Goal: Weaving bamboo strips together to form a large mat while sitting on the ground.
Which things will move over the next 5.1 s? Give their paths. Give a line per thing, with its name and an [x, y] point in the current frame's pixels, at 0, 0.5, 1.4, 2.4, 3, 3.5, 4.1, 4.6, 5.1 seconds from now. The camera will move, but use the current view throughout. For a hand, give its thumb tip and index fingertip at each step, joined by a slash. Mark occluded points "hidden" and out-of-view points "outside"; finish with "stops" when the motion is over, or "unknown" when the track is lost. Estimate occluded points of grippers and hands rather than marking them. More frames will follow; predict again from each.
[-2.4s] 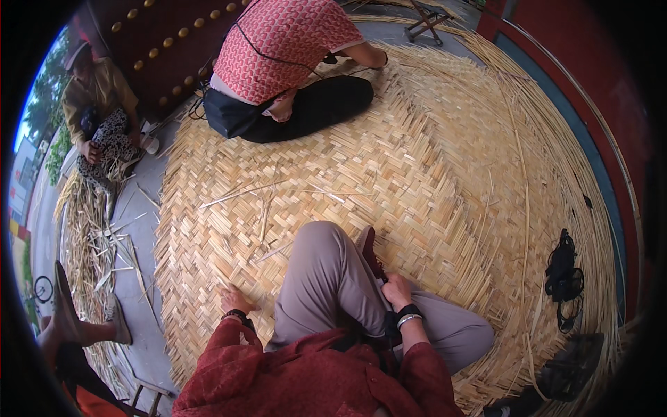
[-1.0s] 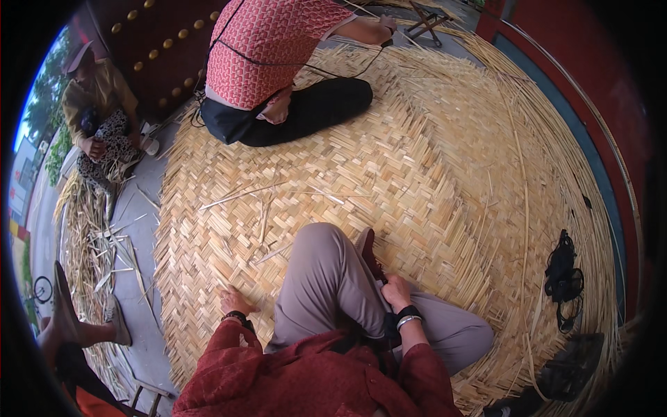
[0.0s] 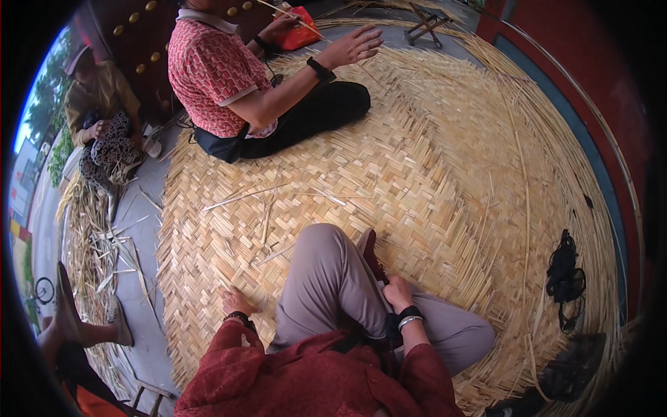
left hand: [260, 310]/[230, 284] [260, 310]/[230, 283] [260, 309]/[229, 283] [259, 310]/[230, 284] [261, 310]/[230, 284] [260, 310]/[229, 284] [260, 310]/[229, 285] [275, 299]/[264, 283] [321, 255]/[320, 228]

